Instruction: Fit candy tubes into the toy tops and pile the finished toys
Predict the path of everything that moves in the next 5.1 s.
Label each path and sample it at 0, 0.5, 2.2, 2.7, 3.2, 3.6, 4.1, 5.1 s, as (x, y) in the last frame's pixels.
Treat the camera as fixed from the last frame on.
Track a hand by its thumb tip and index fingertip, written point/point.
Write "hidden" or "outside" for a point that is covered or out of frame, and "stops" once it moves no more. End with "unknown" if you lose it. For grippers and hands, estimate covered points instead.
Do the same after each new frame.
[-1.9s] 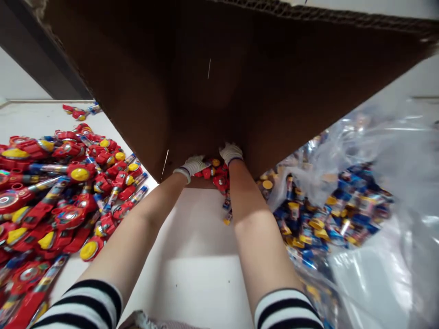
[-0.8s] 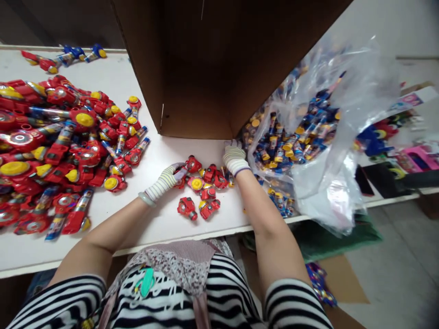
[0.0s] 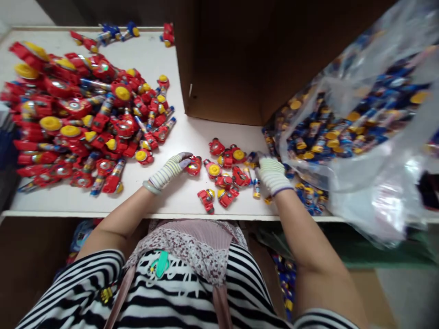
red toy top: (194, 165) (182, 163) (190, 180) (92, 110) hidden hidden hidden hidden
red toy top: (213, 170) (213, 170) (213, 170) (213, 170) (213, 170) (211, 171) (201, 160) (207, 169)
blue candy tube with yellow cap: (252, 159) (252, 165) (207, 192) (116, 87) hidden hidden hidden hidden
blue candy tube with yellow cap: (257, 188) (257, 188) (257, 188) (257, 188) (257, 188) (257, 188) (244, 180) (220, 191)
left hand: (189, 159)/(192, 155) (186, 171)/(189, 158) (198, 161)/(196, 174) (82, 90)/(94, 104) unknown
right hand: (257, 166)/(255, 158) (246, 168)/(246, 159) (197, 189)/(198, 188) unknown

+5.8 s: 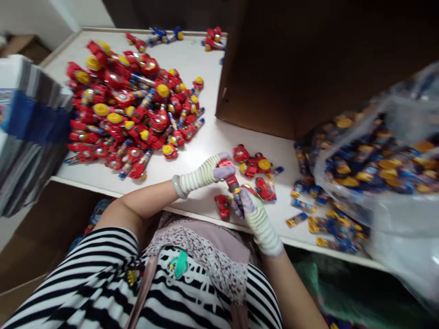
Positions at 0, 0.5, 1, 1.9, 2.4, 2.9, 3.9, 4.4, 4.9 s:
red toy top: (223, 206) (223, 206) (223, 206) (224, 186) (226, 187) (190, 158) hidden hidden hidden
red toy top: (246, 193) (246, 193) (246, 193) (246, 193) (246, 193) (246, 193) (249, 197) (236, 184) (232, 189)
blue candy tube with yellow cap: (297, 219) (297, 219) (297, 219) (250, 207) (244, 206) (219, 162) hidden hidden hidden
blue candy tube with yellow cap: (302, 205) (302, 205) (302, 205) (302, 205) (302, 205) (302, 205) (301, 206) (272, 201) (248, 198)
right hand: (238, 192)/(234, 201) (255, 191)/(248, 176) (296, 217)/(293, 208) (245, 207)/(244, 195) (237, 209)/(235, 203) (251, 212)/(250, 196) (305, 212)/(302, 202) (270, 203)/(274, 198) (251, 197)/(250, 191)

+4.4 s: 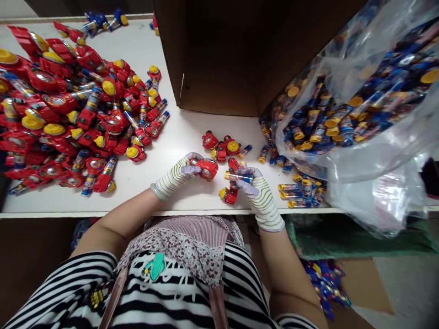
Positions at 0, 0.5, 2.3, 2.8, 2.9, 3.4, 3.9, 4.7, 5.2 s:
red toy top: (205, 169) (201, 175) (182, 153) hidden hidden hidden hidden hidden hidden
red toy top: (236, 166) (236, 166) (236, 166) (236, 166) (236, 166) (236, 166) (218, 158) (204, 152) (149, 114)
blue candy tube with yellow cap: (238, 177) (213, 180) (187, 176) hidden hidden hidden hidden hidden hidden
blue candy tube with yellow cap: (263, 154) (263, 154) (263, 154) (263, 154) (263, 154) (263, 154) (251, 171) (221, 173) (179, 122)
left hand: (202, 166)/(202, 159) (204, 185)/(211, 164) (187, 153)/(184, 142) unknown
right hand: (237, 179)/(241, 174) (216, 178)/(217, 173) (186, 174)/(191, 181) (223, 181)/(218, 175) (225, 185)/(219, 180) (271, 166)/(265, 159) (246, 173)/(245, 162) (216, 173)/(217, 172) (235, 171)/(231, 159)

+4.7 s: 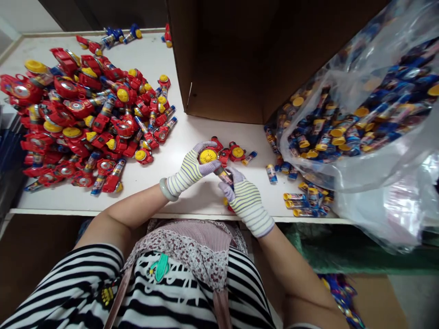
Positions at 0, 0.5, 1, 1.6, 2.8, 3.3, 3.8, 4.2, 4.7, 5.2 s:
red toy top: (209, 158) (160, 122) hidden hidden hidden hidden hidden hidden hidden hidden
red toy top: (216, 143) (216, 143) (216, 143) (204, 148) (202, 165) (39, 53) hidden hidden hidden hidden
red toy top: (224, 156) (224, 156) (224, 156) (224, 156) (224, 156) (224, 156) (224, 156) (209, 157) (207, 176) (207, 180)
blue candy tube with yellow cap: (226, 178) (187, 129) hidden hidden hidden hidden hidden hidden hidden hidden
blue candy tube with yellow cap: (272, 173) (272, 173) (272, 173) (262, 173) (219, 180) (47, 30) hidden hidden hidden hidden
blue candy tube with yellow cap: (250, 157) (250, 157) (250, 157) (250, 157) (250, 157) (250, 157) (252, 158) (248, 172) (226, 188) (222, 194)
left hand: (222, 164)/(217, 147) (166, 114)/(158, 103) (43, 48)/(33, 44) (210, 158)/(210, 150) (209, 155)/(212, 158) (26, 26)/(92, 69) (190, 131)/(181, 117) (211, 159)/(212, 151) (220, 169)/(215, 173) (217, 174)/(213, 177)
right hand: (221, 179)/(221, 177) (239, 177)/(236, 166) (264, 184)/(257, 178) (263, 177)/(266, 172) (217, 186)/(219, 184) (243, 174)/(240, 164) (255, 166)/(252, 158) (246, 173)/(243, 168) (220, 190)/(220, 186) (214, 190)/(213, 197)

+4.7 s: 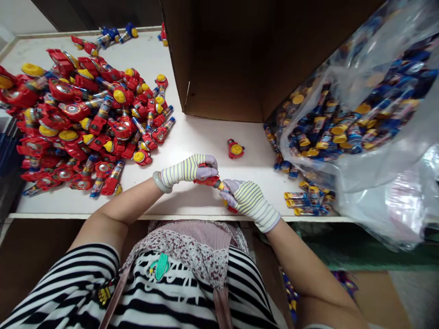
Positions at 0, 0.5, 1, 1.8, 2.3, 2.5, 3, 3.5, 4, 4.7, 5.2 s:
red toy top: (235, 149) (235, 149) (235, 149) (235, 152) (225, 164) (221, 160) (212, 154) (212, 153) (209, 150) (208, 150) (200, 155)
blue candy tube with yellow cap: hidden hidden hidden hidden hidden (287, 171) (231, 168) (227, 175) (224, 171) (224, 176) (214, 180)
left hand: (219, 170)/(214, 173) (216, 174)/(212, 177) (24, 30)/(16, 36) (227, 155)/(243, 151) (219, 170)/(227, 169) (225, 166)/(227, 158) (218, 147)/(216, 145) (222, 159)/(216, 146) (217, 153)/(211, 145) (217, 155)/(213, 143) (209, 160)/(207, 149)
right hand: (220, 190)/(220, 185) (214, 190)/(213, 198) (250, 187)/(244, 178) (281, 175)/(275, 162) (284, 174)/(283, 163) (291, 173)/(285, 163) (228, 171)/(228, 164) (229, 165)/(219, 178) (220, 170)/(219, 173) (223, 168)/(217, 182) (215, 175)/(210, 185)

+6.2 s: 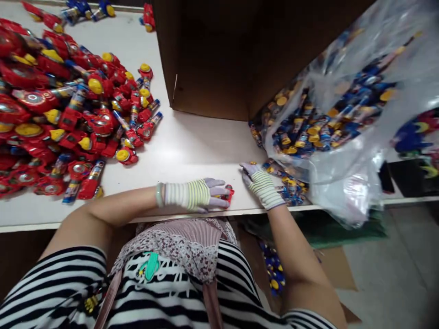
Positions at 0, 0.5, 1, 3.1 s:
red toy top: (224, 195) (205, 170) (198, 170) hidden
blue candy tube with yellow cap: (246, 171) (240, 173) (215, 183) hidden
left hand: (207, 208)/(223, 200) (206, 164)/(210, 161) (198, 154)/(201, 163) unknown
right hand: (245, 172)/(242, 163) (235, 174)/(233, 165) (210, 182)/(208, 179) unknown

